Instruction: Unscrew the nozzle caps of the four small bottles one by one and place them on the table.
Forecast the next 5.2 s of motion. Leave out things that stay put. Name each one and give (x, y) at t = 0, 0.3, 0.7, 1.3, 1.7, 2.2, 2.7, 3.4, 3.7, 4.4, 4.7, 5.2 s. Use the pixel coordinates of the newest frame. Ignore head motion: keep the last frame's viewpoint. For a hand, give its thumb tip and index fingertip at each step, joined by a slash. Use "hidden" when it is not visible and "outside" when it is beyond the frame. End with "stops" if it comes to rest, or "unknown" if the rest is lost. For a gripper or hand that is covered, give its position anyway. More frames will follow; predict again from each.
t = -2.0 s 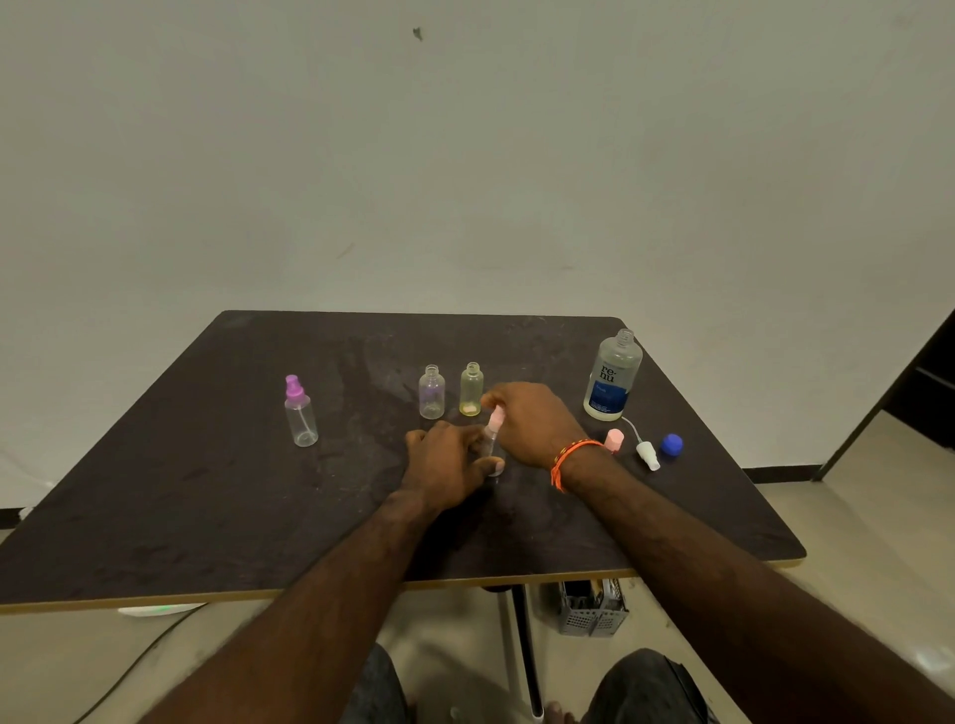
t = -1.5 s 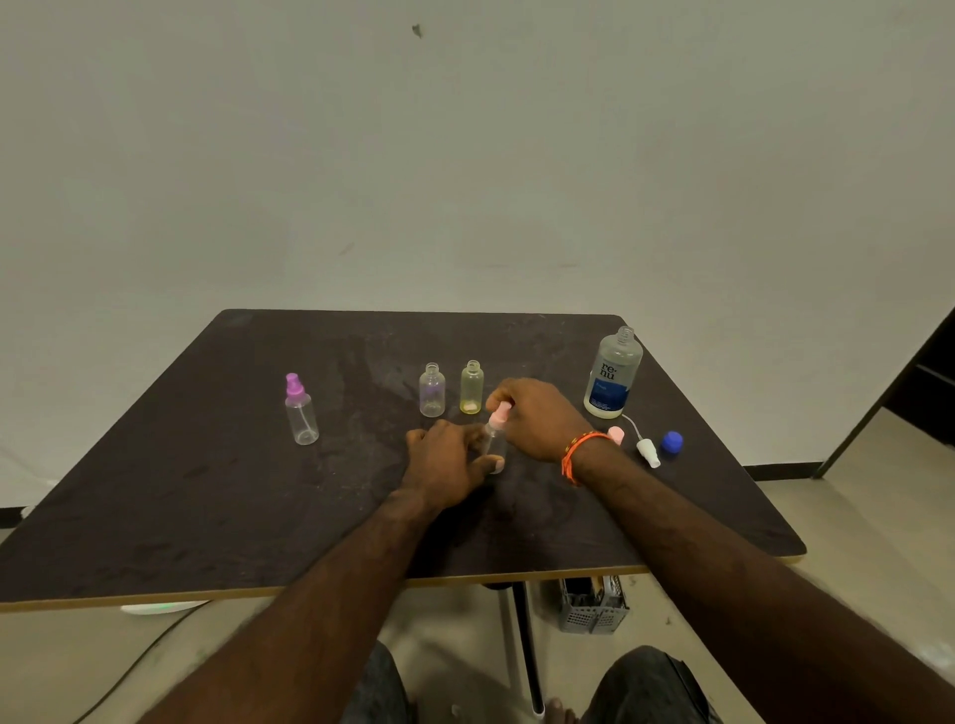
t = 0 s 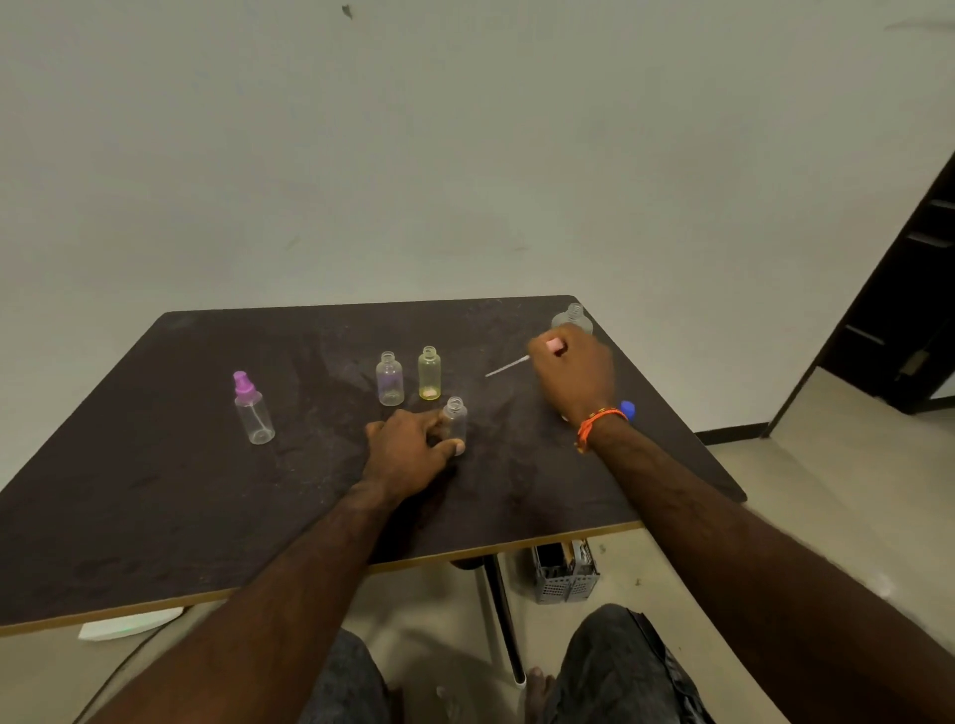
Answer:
small clear bottle: (455, 425) (455, 425) (454, 426) (444, 426) (370, 412) (353, 383) stops
pink spray nozzle: (551, 348) (596, 402) (592, 418) stops
small clear bottle: (255, 419) (255, 419) (255, 419) (255, 419) (255, 419) (255, 419) (255, 419) (256, 419) (294, 430) (437, 431) stops
purple spray nozzle: (243, 384) (243, 384) (243, 384) (243, 384) (243, 384) (243, 384) (243, 384) (247, 385) (285, 396) (437, 397) stops
left hand: (459, 436)/(447, 434) (458, 436)/(446, 437) (457, 436)/(445, 438) (448, 437)/(433, 437) (375, 425)/(369, 425) (352, 395)/(351, 404) (353, 392)/(341, 368) (267, 416)/(239, 396) (301, 427)/(290, 413) (447, 431)/(439, 419) (445, 432)/(436, 424) (444, 432)/(433, 432)
right hand: (545, 349)/(546, 361) (592, 400)/(607, 397) (585, 416)/(604, 411) (485, 432)/(483, 423) (405, 446)/(385, 410) (384, 424)/(368, 383) (391, 415)/(372, 394) (301, 435)/(284, 387) (316, 436)/(301, 400) (462, 425)/(448, 399) (426, 401)/(441, 401) (437, 406)/(428, 396)

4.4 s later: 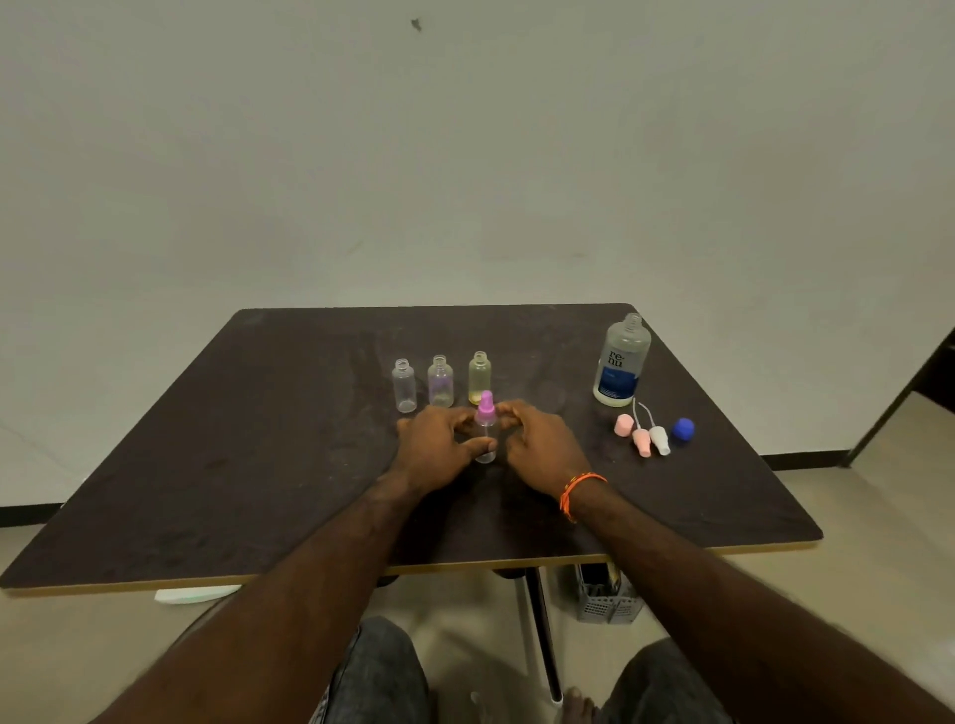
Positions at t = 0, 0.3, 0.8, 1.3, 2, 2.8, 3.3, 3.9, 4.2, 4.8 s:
purple spray nozzle: (486, 403) (486, 401) (485, 403) (482, 405) (486, 399) (489, 401) (521, 371) (674, 421) (679, 436) (677, 442)
left hand: (495, 438)/(487, 425) (493, 438)/(484, 430) (492, 439)/(481, 437) (489, 439)/(483, 436) (488, 440)/(479, 439) (490, 440)/(476, 438) (489, 439)/(481, 430) (487, 437)/(478, 435) stops
right hand: (510, 433)/(497, 405) (475, 406)/(490, 407) (486, 412)/(477, 402) (475, 416)/(471, 401) (473, 408)/(484, 391) (485, 408)/(478, 393) (509, 376)/(513, 376) (670, 420)/(676, 421) (676, 436)/(692, 434) (626, 408)/(628, 401)

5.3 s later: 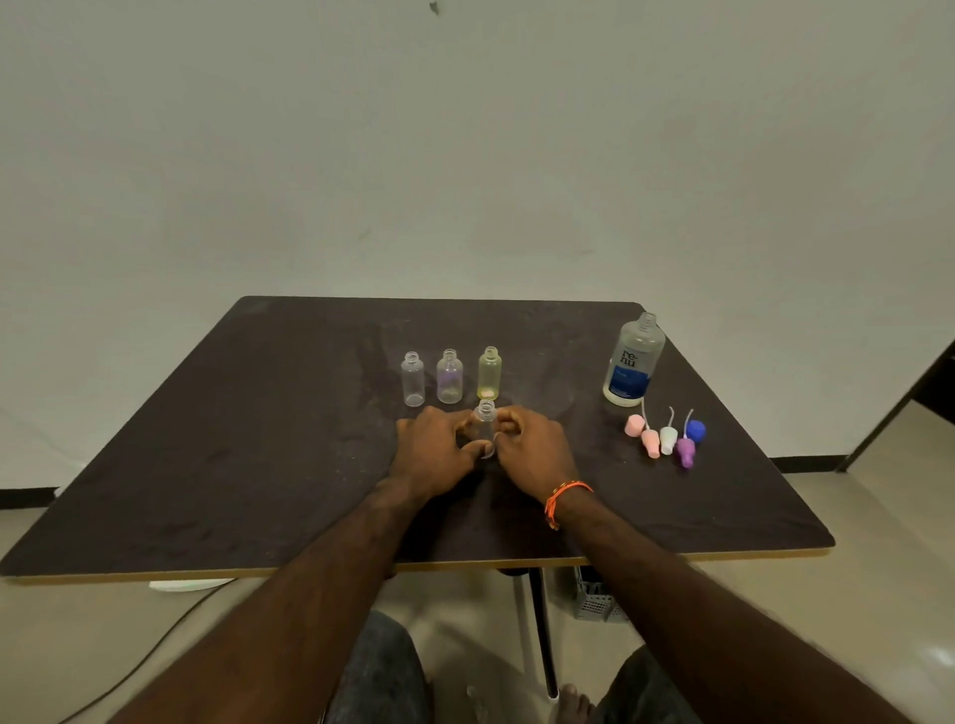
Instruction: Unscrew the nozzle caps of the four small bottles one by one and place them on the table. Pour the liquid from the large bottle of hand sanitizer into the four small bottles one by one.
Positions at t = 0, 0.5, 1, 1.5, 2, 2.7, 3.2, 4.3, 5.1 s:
large blue-labelled sanitizer bottle: (633, 361) (633, 361) (633, 361) (633, 360) (608, 372) (569, 414) (573, 413) (564, 412) (535, 424)
left hand: (486, 441)/(481, 438) (489, 421)/(457, 378) (603, 376)/(576, 323) (636, 367)/(625, 332) (625, 378)/(597, 349) (577, 425)/(553, 382) (580, 425)/(566, 368) (494, 447)/(486, 417) (480, 442)/(480, 403)
right hand: (505, 435)/(491, 417) (526, 424)/(514, 405) (661, 382)/(669, 349) (631, 372)/(643, 332) (607, 381)/(615, 338) (565, 426)/(576, 370) (566, 426)/(578, 370) (542, 422)/(568, 365) (525, 444)/(511, 388)

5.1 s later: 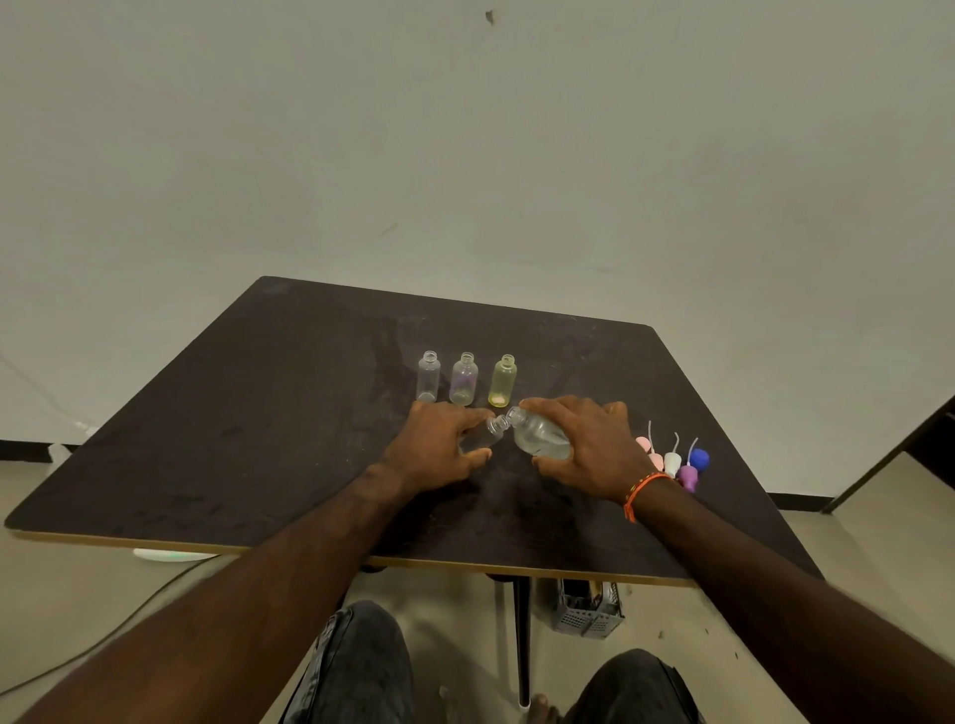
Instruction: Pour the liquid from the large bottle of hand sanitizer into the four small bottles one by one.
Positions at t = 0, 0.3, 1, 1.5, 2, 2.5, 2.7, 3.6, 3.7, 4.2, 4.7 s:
small clear bottle: (482, 434) (478, 434) (479, 436) (477, 436) (483, 436) (484, 436) (485, 436) (486, 436) (486, 435) (483, 436) (456, 434)
large blue-labelled sanitizer bottle: (546, 436) (544, 436) (547, 433) (550, 432) (554, 433) (555, 432) (555, 432) (552, 434) (551, 431) (558, 432) (568, 437)
left hand: (490, 447)/(493, 409) (486, 446)/(489, 408) (484, 447)/(486, 408) (484, 447)/(487, 409) (489, 449)/(493, 415) (490, 452)/(493, 425) (493, 452)/(495, 422) (498, 451)/(497, 412) (498, 453)/(497, 415) (495, 458)/(489, 423) (472, 448)/(450, 437)
right hand: (536, 454)/(526, 398) (536, 456)/(523, 400) (542, 454)/(522, 398) (545, 453)/(525, 397) (550, 455)/(529, 399) (551, 453)/(530, 397) (551, 454)/(529, 398) (543, 456)/(530, 400) (542, 453)/(532, 398) (540, 439)/(567, 384) (549, 452)/(584, 390)

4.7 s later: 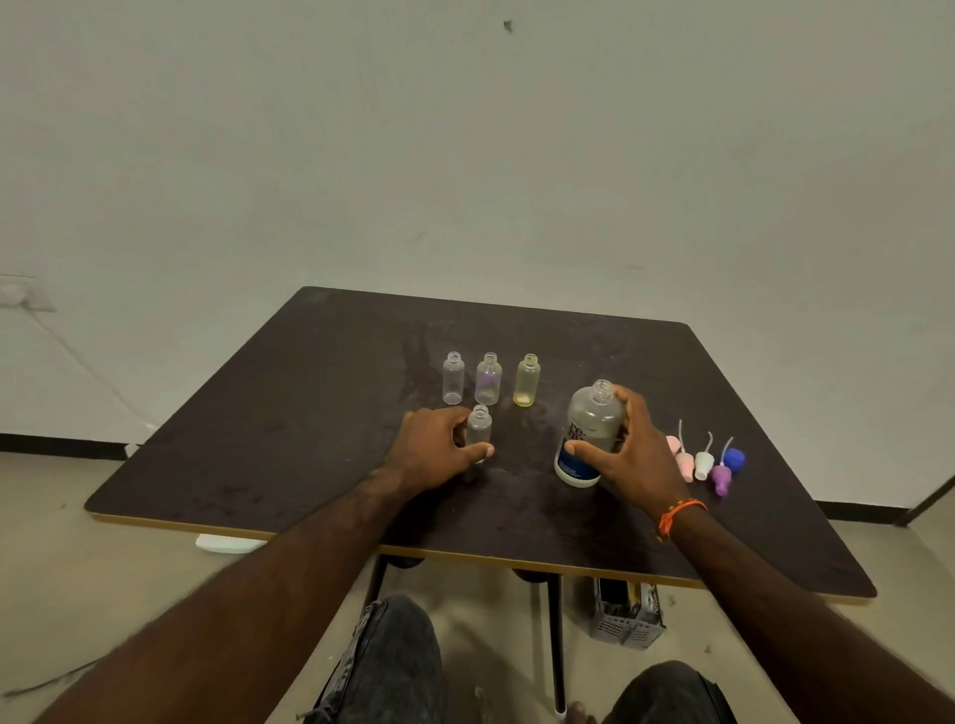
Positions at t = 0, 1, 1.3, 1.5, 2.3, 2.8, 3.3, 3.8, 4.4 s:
small clear bottle: (454, 379) (454, 379) (454, 378) (455, 379) (503, 432) (502, 430) (506, 433) stops
small clear bottle: (477, 431) (406, 373) stops
left hand: (493, 445)/(473, 435) (433, 366)/(400, 338) (468, 373)/(442, 367) (467, 379)/(446, 374) (519, 440)/(504, 420) (517, 439)/(505, 410) (523, 442)/(513, 410) stops
right hand: (569, 449)/(604, 387) (569, 451)/(603, 389) (569, 450)/(601, 391) (569, 449)/(602, 390) (555, 448)/(564, 389) (561, 442)/(552, 388) (566, 450)/(550, 394) stops

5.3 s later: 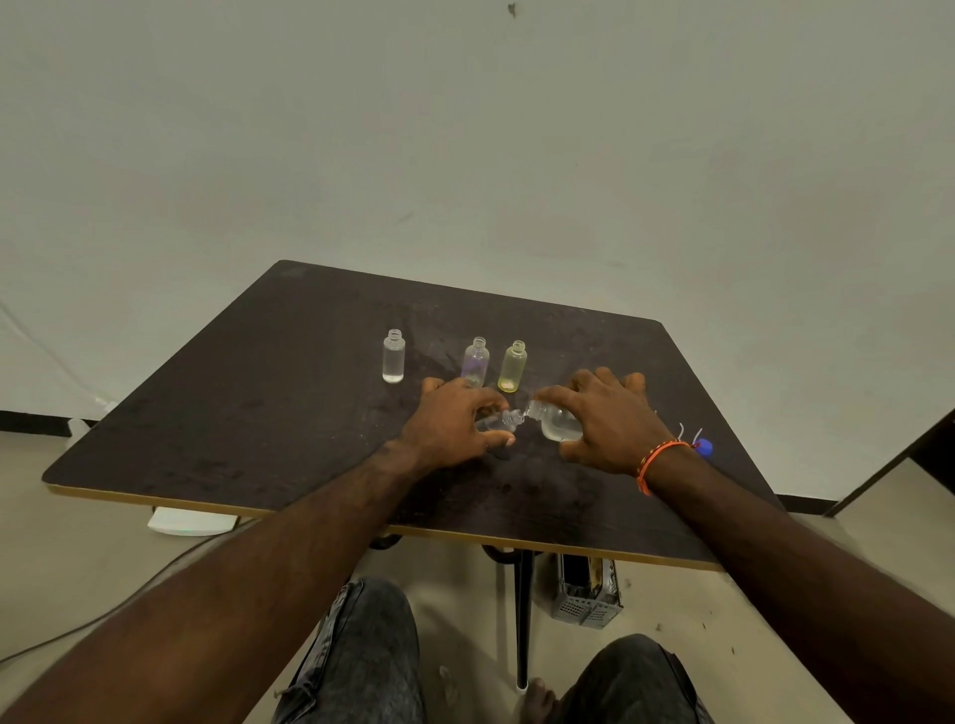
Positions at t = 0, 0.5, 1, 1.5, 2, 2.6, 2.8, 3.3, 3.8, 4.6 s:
small clear bottle: (498, 422) (499, 420) (501, 419) (469, 406) (442, 378) (442, 364) stops
small purple-tinted bottle: (475, 363) (475, 363) (475, 363) (475, 363) (475, 363) (475, 363) (475, 363) (477, 363) (488, 368) (498, 419)
left hand: (514, 431)/(504, 400) (517, 428)/(507, 397) (518, 417)/(500, 397) (484, 398)/(467, 390) (449, 369)/(437, 358) (446, 359)/(436, 350) (454, 362)/(430, 342) (485, 352)/(464, 334) (508, 360)/(487, 351) (508, 433)/(496, 399)
right hand: (555, 442)/(539, 385) (555, 444)/(540, 387) (549, 424)/(558, 373) (547, 416)/(575, 369) (548, 414)/(576, 367) (554, 418)/(584, 373) (554, 418)/(583, 372) (555, 417)/(585, 370) (555, 418)/(585, 371) (554, 427)/(576, 374)

